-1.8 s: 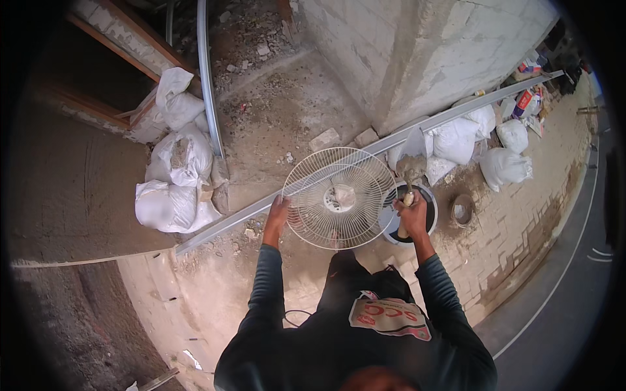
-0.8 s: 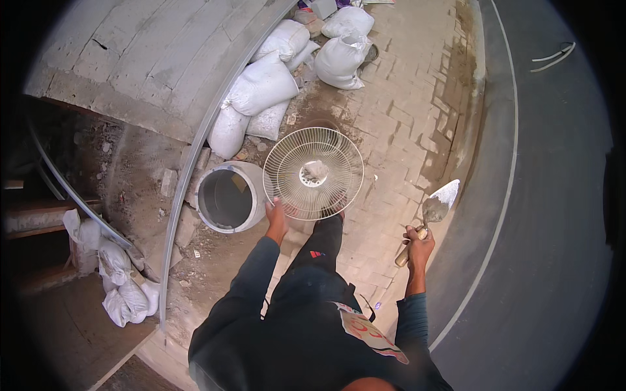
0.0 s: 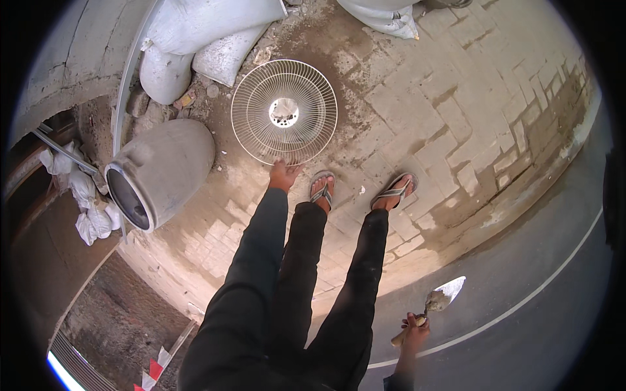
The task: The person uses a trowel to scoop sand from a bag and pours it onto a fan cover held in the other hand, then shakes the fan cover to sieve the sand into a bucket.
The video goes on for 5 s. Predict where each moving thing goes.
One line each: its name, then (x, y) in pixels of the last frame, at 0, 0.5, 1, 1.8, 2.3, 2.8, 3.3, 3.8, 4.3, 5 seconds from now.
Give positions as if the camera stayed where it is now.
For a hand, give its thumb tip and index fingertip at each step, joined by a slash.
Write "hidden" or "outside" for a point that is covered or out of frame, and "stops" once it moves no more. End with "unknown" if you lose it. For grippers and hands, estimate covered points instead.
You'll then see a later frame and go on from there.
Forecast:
metal trowel with wooden handle: (436, 301) (554, 77) outside outside outside outside (343, 57) (285, 92) (289, 13) hidden
open white woven sand sack with yellow stripe: (381, 14) (381, 14) (382, 25) (403, 15) outside outside outside outside outside outside
left hand: (281, 156)/(284, 154) (355, 118)/(334, 109) outside outside outside outside (322, 226)/(318, 233) (352, 238)/(351, 242) (353, 138)/(343, 147) outside
right hand: (411, 316)/(416, 318) (563, 129)/(558, 140) outside (418, 4)/outside outside unknown

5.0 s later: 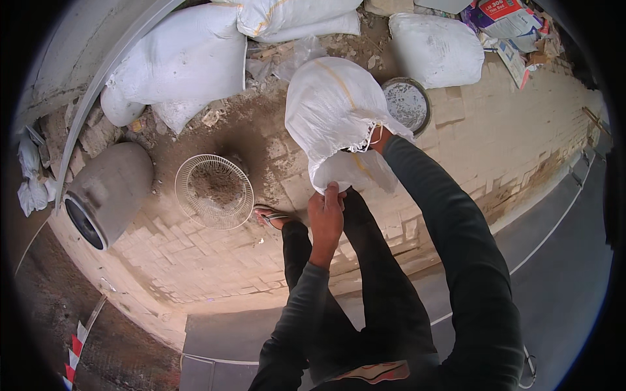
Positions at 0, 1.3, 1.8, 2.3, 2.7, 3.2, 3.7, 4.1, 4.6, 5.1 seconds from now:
white wire fan cover: (214, 192) (214, 192) (214, 192) (214, 192) (214, 192) (219, 189) (229, 192) (220, 212) (213, 217) (213, 219)
metal trowel with wooden handle: hidden (360, 167) (378, 199) (249, 218) (228, 187) (237, 159) (222, 126) (221, 150) (221, 165) (229, 157)
open white woven sand sack with yellow stripe: (339, 119) (338, 124) (326, 118) stops
left hand: (331, 182)/(343, 198) (337, 198)/(334, 209) (304, 232)/(300, 237) (236, 285)/(239, 288) (237, 275)/(241, 278) (229, 229)/(225, 232) (220, 230)/(222, 229) (203, 248)/(205, 248) (193, 246)/(196, 248) (192, 252)/(196, 250)
right hand: (356, 126)/(359, 116) (357, 162)/(361, 165) (415, 214)/(436, 231) (266, 225)/(285, 232) (240, 195)/(250, 189) (245, 177)/(248, 164) (233, 159)/(236, 150) (242, 177)/(240, 171) (241, 200)/(238, 197) (245, 196)/(247, 193)

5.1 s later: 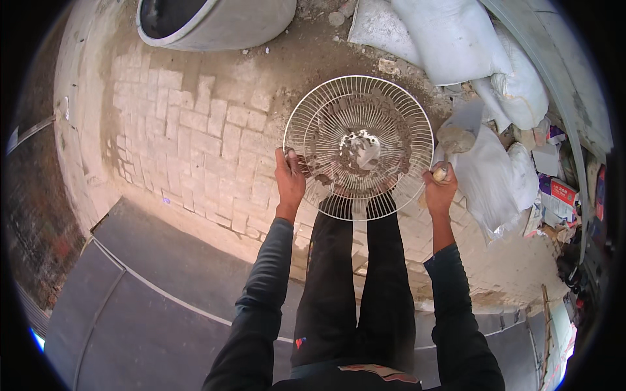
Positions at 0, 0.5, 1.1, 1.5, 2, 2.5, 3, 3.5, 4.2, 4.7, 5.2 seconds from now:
white wire fan cover: (359, 149) (373, 153) (382, 204) (137, 215) (96, 139) hidden hidden (75, 36) (267, 77) (335, 102) (325, 105)
metal trowel with wooden handle: (455, 140) (471, 158) (524, 184) (92, 65) (114, 42) hidden hidden (102, 81) (251, 308) (273, 315) (372, 302)
left hand: (293, 152)/(294, 153) (302, 155)/(304, 155) (255, 219)/(268, 212) (116, 265)/(125, 260) (59, 175)/(63, 161) unknown
right hand: (426, 169)/(433, 169) (433, 182)/(441, 184) (484, 230)/(495, 232) (148, 181)/(157, 123) (116, 90)/(127, 68) unknown

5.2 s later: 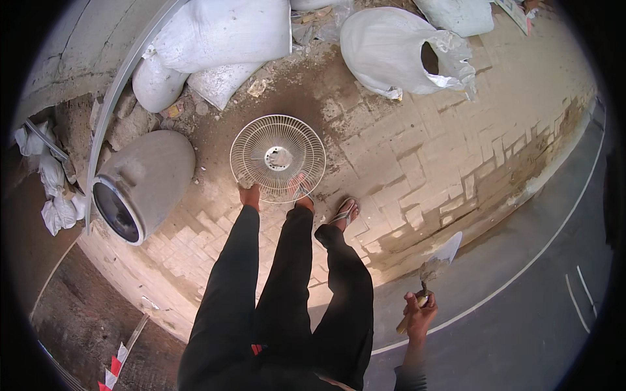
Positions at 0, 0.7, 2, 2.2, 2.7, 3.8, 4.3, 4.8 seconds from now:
white wire fan cover: (278, 158) (293, 158) stops
metal trowel with wooden handle: (432, 270) hidden hidden hidden (451, 87) (326, 150) (301, 139) (308, 121)
open white woven sand sack with yellow stripe: (401, 53) (407, 60) (405, 78) (403, 77) (408, 58) (414, 58) stops
left hand: (271, 181)/(257, 173) (418, 89)/(402, 81) (422, 89)/(411, 84) (418, 78)/(406, 69) (423, 59)/(411, 46) (313, 257)/(310, 259) (314, 192)/(306, 188) (313, 193)/(306, 191)
right hand: (417, 295)/(420, 298) (432, 85)/(426, 74) (417, 95)/(409, 86) (420, 105)/(413, 96) (464, 88)/(470, 94) (348, 156)/(360, 157) (319, 142)/(325, 134) (325, 132)/(326, 118)

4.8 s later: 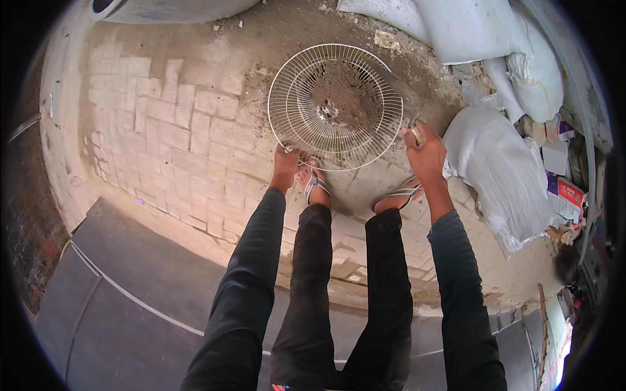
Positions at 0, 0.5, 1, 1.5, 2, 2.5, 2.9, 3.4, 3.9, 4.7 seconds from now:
white wire fan cover: (335, 107) (337, 109) (337, 109) (337, 109) (337, 109) (337, 109) (337, 109) (337, 109) (333, 108) (337, 130)
metal trowel with wooden handle: (405, 106) (534, 273) hidden hidden hidden (503, 221) (530, 271) (406, 164) (365, 115) (453, 111)
open white woven sand sack with yellow stripe: (497, 172) (497, 172) (482, 172) (481, 169) (478, 170) (506, 174) (498, 175) stops
left hand: (300, 149)/(291, 139) (307, 191)/(289, 178) (475, 260)/(467, 234) (510, 223)/(496, 221) (514, 225)/(500, 235) (514, 236)/(504, 228) (434, 231)/(415, 220) (287, 177)/(274, 172) (290, 139)/(279, 129) (255, 136)/(257, 144)
right hand: (408, 132)/(419, 124) (513, 296)/(517, 293) (486, 191)/(489, 177) (472, 197)/(471, 186) (466, 187)/(463, 177) (509, 231)/(503, 233) (533, 292)/(526, 306) (425, 192)/(428, 208) (375, 142)/(387, 135) (415, 143)/(424, 140)

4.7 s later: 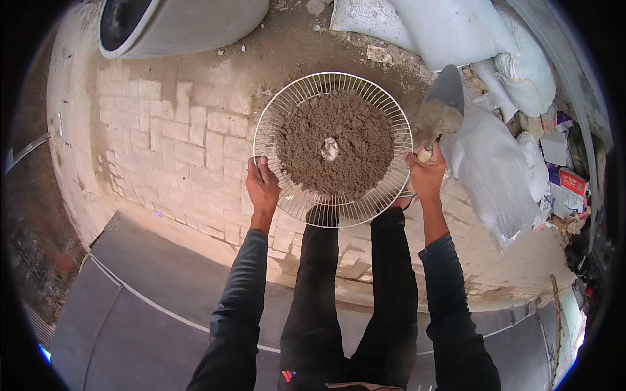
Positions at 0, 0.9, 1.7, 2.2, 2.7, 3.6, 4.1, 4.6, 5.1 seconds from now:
white wire fan cover: (333, 149) (341, 156) (354, 180) outside (33, 251) hidden hidden hidden hidden
metal trowel with wooden handle: (439, 118) (478, 150) (489, 166) (559, 197) (99, 55) hidden hidden hidden hidden
left hand: (264, 156)/(267, 161) (254, 150)/(257, 157) (252, 170)/(254, 176) (133, 279)/(153, 273) (52, 232)/(58, 233) (35, 126)/(46, 106) (45, 198)/(55, 183) (86, 246)/(95, 234) (124, 268)/(134, 262)
right hand: (406, 151)/(413, 148) (418, 177)/(429, 176) (433, 197)/(444, 197) (461, 278)/(483, 275) (104, 142)/(115, 114) unknown

